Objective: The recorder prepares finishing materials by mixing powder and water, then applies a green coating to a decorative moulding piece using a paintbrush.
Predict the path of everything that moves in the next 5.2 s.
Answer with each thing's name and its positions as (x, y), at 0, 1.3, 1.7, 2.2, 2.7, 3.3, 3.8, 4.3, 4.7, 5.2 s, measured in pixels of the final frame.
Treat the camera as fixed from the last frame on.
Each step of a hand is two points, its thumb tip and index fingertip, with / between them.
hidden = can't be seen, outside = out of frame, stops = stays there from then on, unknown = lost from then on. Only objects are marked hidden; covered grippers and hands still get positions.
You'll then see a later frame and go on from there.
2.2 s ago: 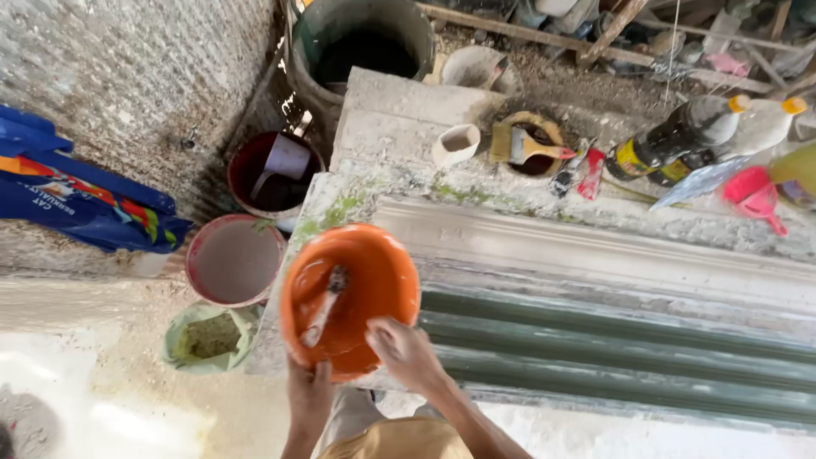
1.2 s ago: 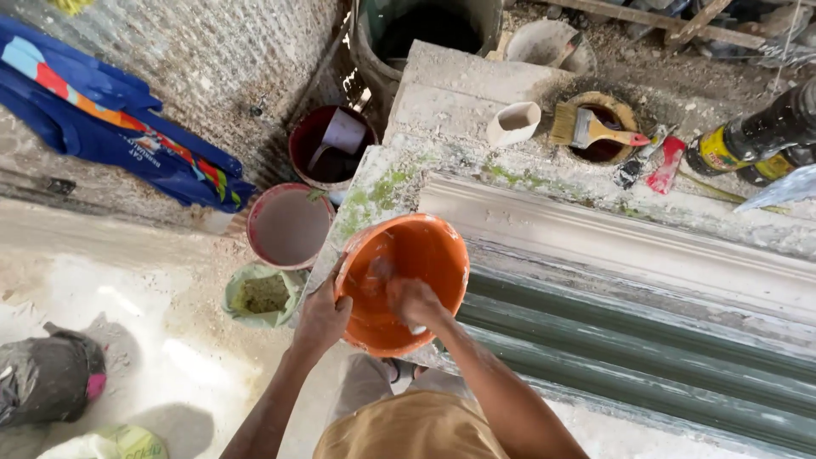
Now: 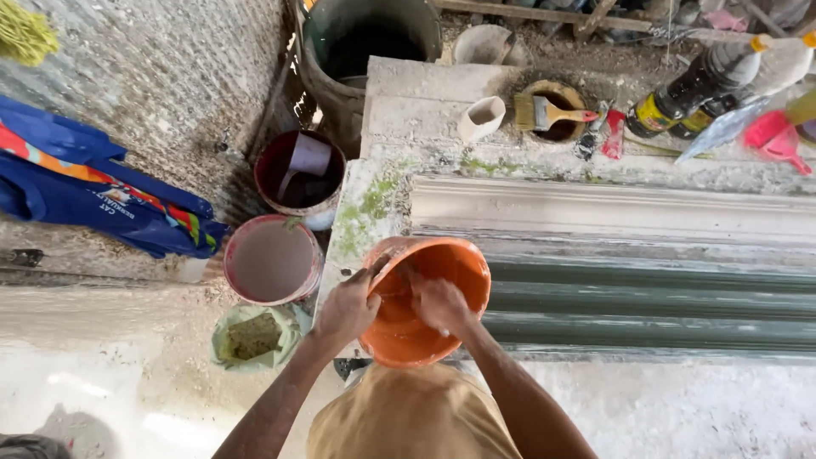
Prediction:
orange plastic bucket: (422, 301) (426, 302) (431, 305) (429, 298) (335, 251) (346, 259) (382, 279) (381, 282) (393, 271) (398, 268)
white-handled metal scraper: (422, 296) (425, 274) (431, 283) (440, 289) (414, 327) (436, 285) (390, 237) (441, 232) (465, 258) (457, 288)
left hand: (374, 294)/(374, 268) (377, 294)/(381, 268) (386, 311)/(397, 268) (383, 314)/(389, 275) (330, 327)/(356, 308) (282, 277)/(281, 254) (328, 303)/(319, 273) (326, 287)/(320, 252) (341, 271)/(335, 241) (356, 238)/(359, 220)
right hand: (415, 297)/(411, 283) (431, 295)/(421, 278) (431, 298)/(426, 282) (424, 305)/(421, 307) (412, 335)/(409, 340) (441, 308)/(433, 301) (386, 254)/(393, 239) (426, 249)/(427, 251) (449, 264)/(448, 268) (496, 278)/(489, 273)

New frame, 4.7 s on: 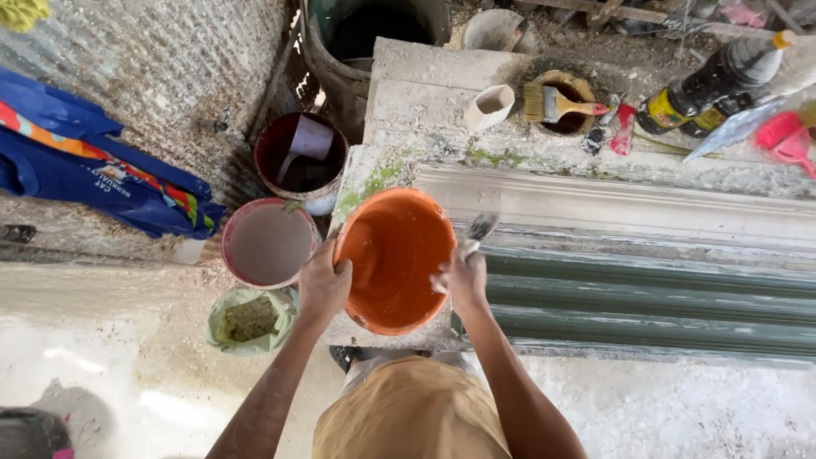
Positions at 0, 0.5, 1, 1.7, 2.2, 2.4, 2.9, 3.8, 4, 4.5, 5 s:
orange plastic bucket: (395, 261) (400, 259) (412, 261) (387, 250) (388, 252) (394, 243) (408, 268) (391, 272) (410, 267) (412, 269) (418, 269)
white-handled metal scraper: (468, 249) (459, 280) (449, 314) (496, 263) (386, 332) (403, 310) (425, 307) (415, 302) (415, 303) (452, 301) (437, 331)
left hand: (343, 260)/(336, 230) (358, 227)/(361, 208) (373, 223)/(373, 211) (332, 231)/(332, 216) (333, 272)/(332, 268) (344, 281)/(337, 266) (355, 306)/(338, 282) (368, 323)/(334, 293) (376, 311)/(359, 269) (394, 320)/(370, 276) (388, 313)/(358, 273)
right hand: (452, 254)/(451, 258) (499, 269)/(492, 264) (472, 331)/(464, 316) (494, 285)/(493, 275) (400, 353)/(405, 332) (408, 329)/(413, 308) (424, 327)/(420, 310) (410, 329)/(412, 311) (433, 315)/(433, 298) (444, 344)/(441, 324) (465, 350)/(461, 329)

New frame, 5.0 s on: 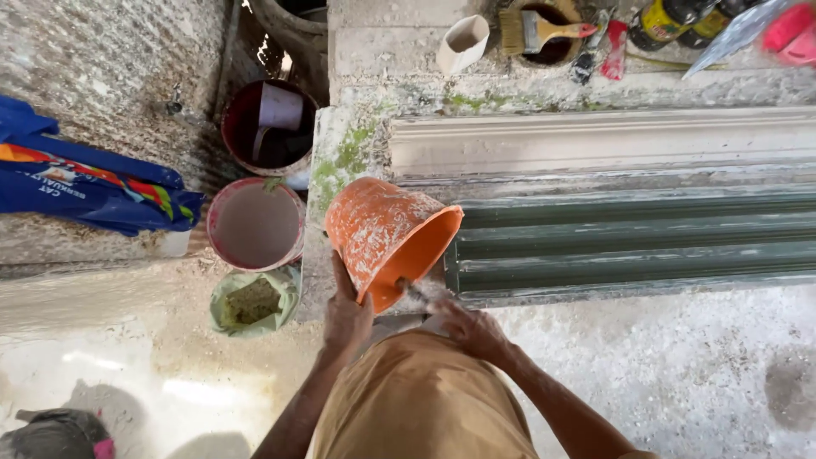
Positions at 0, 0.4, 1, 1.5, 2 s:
white-handled metal scraper: (423, 298) (430, 264) (393, 263) (373, 241) (377, 273)
left hand: (365, 290)/(326, 254) (350, 273)/(320, 226) (358, 274)/(334, 223) (333, 270)/(314, 239) (323, 280)/(309, 246)
right hand: (454, 313)/(447, 292) (437, 289)/(422, 277) (399, 286)/(395, 267) (373, 241)/(379, 260) (385, 275)/(400, 286)

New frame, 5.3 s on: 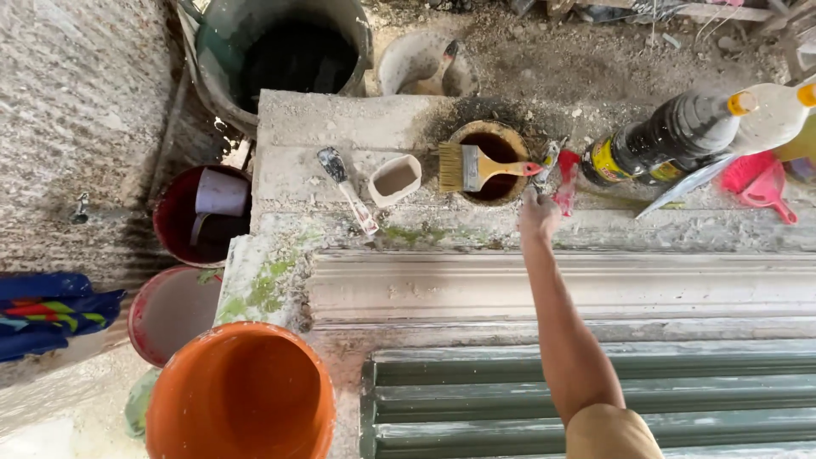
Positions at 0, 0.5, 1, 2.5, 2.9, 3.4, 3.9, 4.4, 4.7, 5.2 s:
orange plastic bucket: hidden hidden (271, 358) (273, 434) (269, 424) (261, 455) (272, 443) (251, 416) (243, 415) (260, 399)
wide paintbrush with red-tipped wooden handle: (485, 168) (495, 133) (544, 139) (279, 408) (254, 422) (278, 457) (323, 441) (318, 425) (302, 389) (288, 420)
right hand: (528, 189)/(521, 202) (494, 123)/(498, 130) (549, 137)/(556, 137) (272, 410)/(255, 402) (258, 445)/(243, 431) (284, 414)/(287, 398) (325, 435)/(327, 425) (303, 440)/(307, 434) (280, 385)/(272, 371) (285, 412)/(281, 403)

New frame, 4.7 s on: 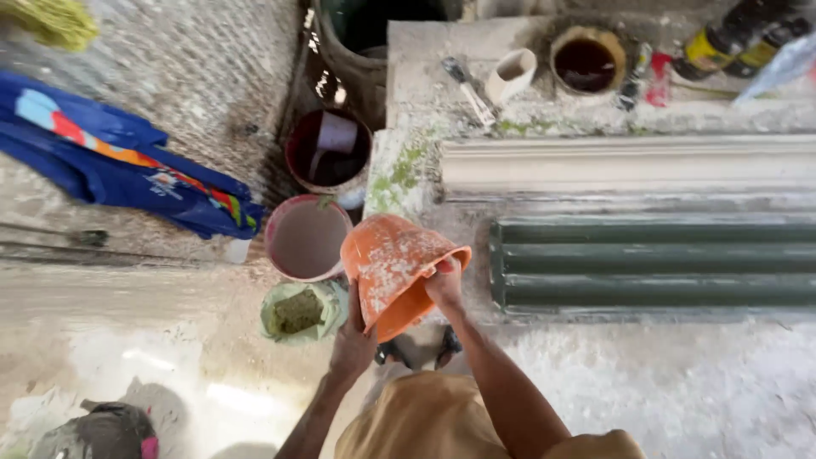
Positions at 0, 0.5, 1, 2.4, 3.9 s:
orange plastic bucket: (400, 273) (406, 272) (438, 274) (426, 255) (424, 259)
wide paintbrush with red-tipped wooden handle: (441, 268) (422, 302) (454, 321) (440, 322) (440, 309)
left hand: (375, 317)/(348, 282) (377, 324)/(351, 287) (389, 292)/(369, 266) (383, 291)/(360, 271) (382, 287)/(358, 262)
right hand: (424, 260)/(418, 247) (424, 290)/(417, 286) (464, 309)/(461, 307) (453, 313)/(451, 309) (446, 306)/(444, 302)

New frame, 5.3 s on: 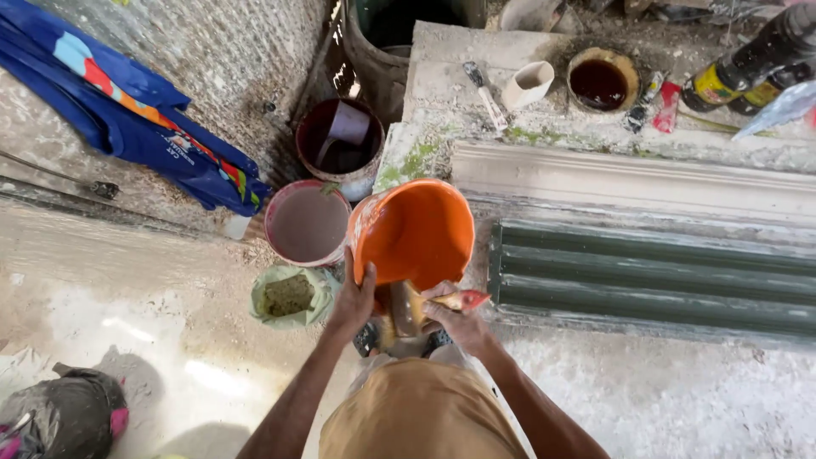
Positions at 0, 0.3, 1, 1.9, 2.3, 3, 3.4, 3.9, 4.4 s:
orange plastic bucket: (411, 237) (405, 265) (407, 264) (374, 236) (409, 263) (401, 262) (407, 243) (404, 255) (404, 250)
wide paintbrush with red-tipped wooden handle: (425, 306) (440, 275) (458, 289) (402, 283) (417, 279) (437, 273) (464, 270) (438, 264) (419, 312)
left hand: (373, 265)/(343, 249) (369, 300)/(355, 284) (377, 314)/(346, 288) (347, 276)/(295, 255) (376, 316)/(358, 298) (367, 311)/(342, 284) (366, 293)/(369, 284) (379, 310)/(351, 277) (375, 305)/(346, 274)
right hand: (440, 295)/(438, 289) (438, 278)/(439, 274) (437, 289)/(439, 281) (408, 294)/(397, 280) (409, 279)/(409, 271) (433, 274)/(432, 269) (454, 282)/(454, 277) (420, 265)/(418, 252) (429, 312)/(426, 303)

